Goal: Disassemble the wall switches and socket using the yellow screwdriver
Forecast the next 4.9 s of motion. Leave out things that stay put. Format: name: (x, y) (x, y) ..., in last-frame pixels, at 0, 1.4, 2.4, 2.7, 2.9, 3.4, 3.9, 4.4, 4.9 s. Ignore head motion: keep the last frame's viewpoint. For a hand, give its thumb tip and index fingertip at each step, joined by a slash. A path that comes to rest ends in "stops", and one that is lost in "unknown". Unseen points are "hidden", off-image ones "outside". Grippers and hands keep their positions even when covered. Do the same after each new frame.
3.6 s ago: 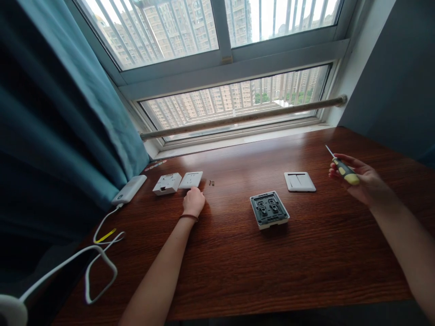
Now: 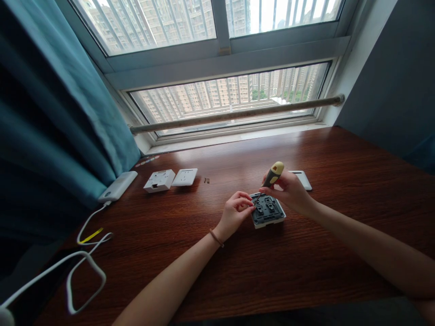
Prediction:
yellow and grey screwdriver: (269, 180) (258, 185) (257, 186) (258, 184) (257, 188) (256, 184) (256, 186) (256, 186) (260, 186)
left hand: (255, 208)/(255, 209) (265, 232)/(258, 195) (266, 227)/(258, 194) stops
right hand: (261, 192)/(264, 183) (261, 180)/(257, 165) (260, 180)/(250, 165) (260, 178)/(254, 166) (253, 184)/(252, 169) (261, 172)/(255, 164) (265, 175)/(247, 166) (263, 171)/(249, 163) (259, 174)/(253, 166)

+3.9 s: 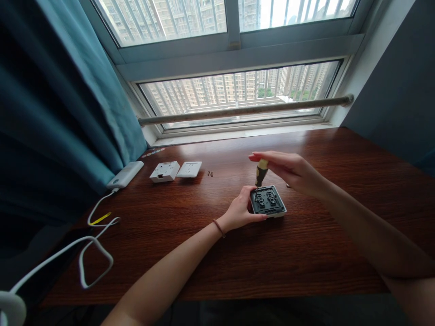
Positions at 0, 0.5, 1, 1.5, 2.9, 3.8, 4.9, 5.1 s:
right hand: (269, 167)/(253, 157) (267, 163)/(254, 155) (263, 166)/(258, 158) (261, 168)/(265, 155) (262, 169)/(264, 152) (269, 168)/(255, 150) (266, 167)/(256, 155) (271, 167)/(258, 161)

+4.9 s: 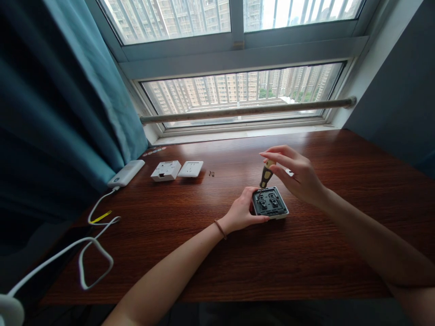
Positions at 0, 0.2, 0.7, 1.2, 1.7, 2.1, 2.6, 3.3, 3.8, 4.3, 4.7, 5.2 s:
yellow and grey screwdriver: (265, 177) (267, 178) (270, 177) (271, 176) (267, 181) (270, 177) (265, 180) (272, 180) (159, 137) (102, 155) (103, 155) (139, 144)
small metal screw: (213, 174) (213, 174) (213, 174) (213, 174) (213, 174) (213, 174) (213, 174) (213, 174) (213, 174) (213, 174) (212, 175) (223, 163)
left hand: (269, 220)/(262, 190) (270, 221)/(262, 190) (270, 220)/(262, 190) (270, 221)/(263, 189) (270, 220)/(262, 190) (270, 221)/(262, 191) (270, 221)/(262, 191) (273, 220)/(257, 176) (173, 137)/(173, 131) (99, 148)/(85, 145) (99, 147)/(88, 148) (142, 140)/(135, 131)
right hand: (271, 168)/(261, 156) (276, 168)/(263, 162) (271, 167)/(262, 159) (271, 169)/(275, 165) (274, 175)/(263, 166) (265, 174)/(270, 157) (267, 178)/(267, 166) (267, 178)/(284, 168) (220, 160)/(222, 163) (214, 172)/(214, 171) (215, 172)/(216, 170) (222, 163)/(223, 163)

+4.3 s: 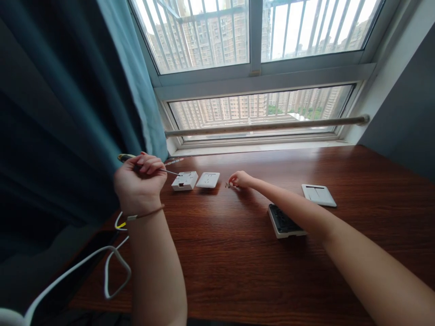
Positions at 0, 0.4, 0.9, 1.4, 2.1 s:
yellow and grey screwdriver: (148, 165) (149, 165) (180, 156) (274, 159) (284, 182)
small metal screw: (229, 186) (229, 186) (242, 175) (298, 201) (304, 206)
left hand: (147, 158)/(138, 156) (148, 158)/(140, 158) (182, 153)/(179, 146) (284, 161)/(282, 155) (295, 185)/(291, 182)
right hand: (230, 183)/(230, 182) (231, 184)/(231, 181) (240, 174)/(240, 175) (296, 204)/(293, 201) (300, 211)/(296, 209)

